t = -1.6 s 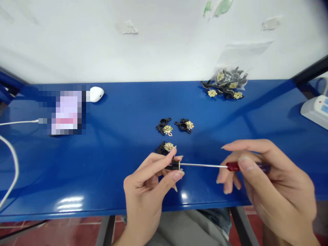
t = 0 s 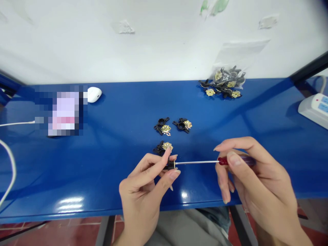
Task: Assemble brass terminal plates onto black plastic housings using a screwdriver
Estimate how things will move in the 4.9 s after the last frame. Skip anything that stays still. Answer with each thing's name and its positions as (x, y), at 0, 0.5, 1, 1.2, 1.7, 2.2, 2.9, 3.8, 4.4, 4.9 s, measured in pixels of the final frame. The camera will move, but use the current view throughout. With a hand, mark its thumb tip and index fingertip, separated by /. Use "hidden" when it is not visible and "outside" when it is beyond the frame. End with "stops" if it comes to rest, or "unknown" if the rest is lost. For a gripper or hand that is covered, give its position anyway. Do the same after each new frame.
red-handled screwdriver: (217, 162) (212, 161) (208, 158) (209, 158) (214, 142) (215, 145) (217, 144) (214, 144) (225, 134) (218, 138)
black housing with brass plate attached: (171, 165) (166, 160) (166, 160) (165, 161) (176, 167) (179, 169) (179, 168) (179, 168) (179, 167) (180, 170)
left hand: (177, 168)/(169, 153) (171, 166)/(161, 149) (171, 166)/(160, 148) (169, 162)/(159, 146) (181, 168)/(176, 152) (185, 173)/(182, 156) (185, 172)/(182, 156) (186, 173)/(183, 156) (178, 167)/(176, 152) (177, 167)/(178, 154)
right hand: (228, 155)/(215, 152) (222, 161)/(209, 157) (218, 154)/(205, 151) (221, 150)/(209, 151) (226, 157)/(220, 149) (210, 183)/(222, 154) (206, 181)/(222, 151) (205, 181)/(223, 151) (231, 143)/(221, 134) (221, 144)/(217, 136)

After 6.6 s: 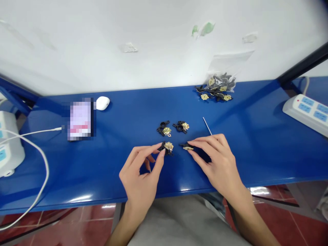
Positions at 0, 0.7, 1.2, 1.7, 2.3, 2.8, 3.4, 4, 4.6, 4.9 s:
black ring-shaped plastic housing: (168, 151) (168, 151) (168, 151) (168, 151) (168, 151) (168, 151) (169, 154) (167, 154) (165, 159) (166, 158)
left hand: (160, 152)/(163, 146) (167, 159)/(169, 151) (164, 159)/(168, 149) (162, 157)/(167, 149) (161, 157)/(168, 149) (160, 156)/(165, 147) (162, 155)/(168, 146) (161, 157)/(169, 149) (165, 159)/(169, 154) (160, 154)/(164, 145)

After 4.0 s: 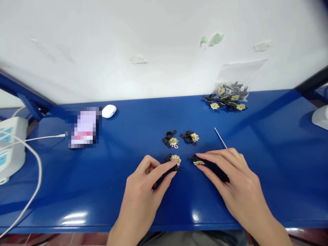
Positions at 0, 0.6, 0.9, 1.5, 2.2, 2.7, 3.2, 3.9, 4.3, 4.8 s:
left hand: (167, 171)/(177, 162) (172, 175)/(177, 169) (166, 168)/(171, 157) (164, 166)/(172, 157) (160, 164)/(169, 156) (158, 165)/(168, 158) (159, 163)/(169, 155) stops

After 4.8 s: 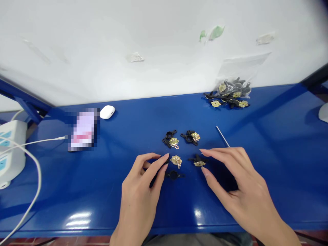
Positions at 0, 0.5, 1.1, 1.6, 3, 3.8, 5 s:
black plastic piece with stem: (167, 161) (165, 162) (165, 162) (164, 162) (161, 163) stops
left hand: (161, 165)/(169, 156) (159, 165)/(167, 159) (159, 168)/(171, 161) (160, 167)/(166, 161) (158, 165)/(161, 162) stops
right hand: (208, 168)/(202, 154) (199, 181)/(186, 173) (186, 188)/(174, 179) (193, 175)/(185, 169) (184, 164)/(178, 168) (183, 159)/(178, 164) (183, 162)/(181, 167)

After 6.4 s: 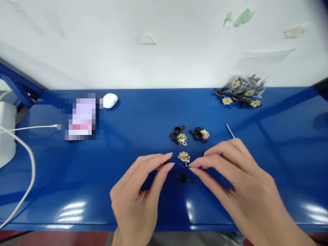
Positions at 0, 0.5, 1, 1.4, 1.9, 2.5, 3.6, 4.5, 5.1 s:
black plastic piece with stem: (169, 161) (167, 159) (172, 165) (176, 171) (178, 174) (175, 171) (165, 154) (166, 154) (174, 158)
left hand: (163, 163)/(172, 160) (161, 162)/(170, 159) (176, 166)/(175, 157) (176, 172)/(180, 169) (171, 173)/(178, 174) (177, 169)/(175, 167) (165, 149)/(162, 150) (165, 150)/(163, 150) (174, 154)/(172, 154)
right hand: (198, 165)/(194, 170) (187, 163)/(182, 168) (190, 167)/(186, 173) (190, 168)/(186, 170) (190, 170)/(190, 174) (208, 206)/(178, 180) (193, 156)/(190, 159) (189, 155)/(187, 161) (198, 153)/(196, 159)

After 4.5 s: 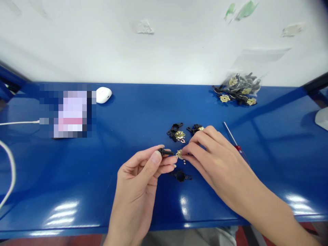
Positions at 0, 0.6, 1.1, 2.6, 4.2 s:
black plastic piece with stem: (165, 152) (174, 157) (191, 168) (197, 176) (190, 170)
left hand: (164, 148)/(162, 148) (174, 152)/(171, 152) (193, 167)/(190, 167) (199, 171)/(195, 170) (195, 167)/(189, 165)
right hand: (188, 153)/(186, 159) (199, 151)/(197, 157) (207, 173)/(204, 176) (210, 175)/(205, 179) (206, 167)/(202, 173)

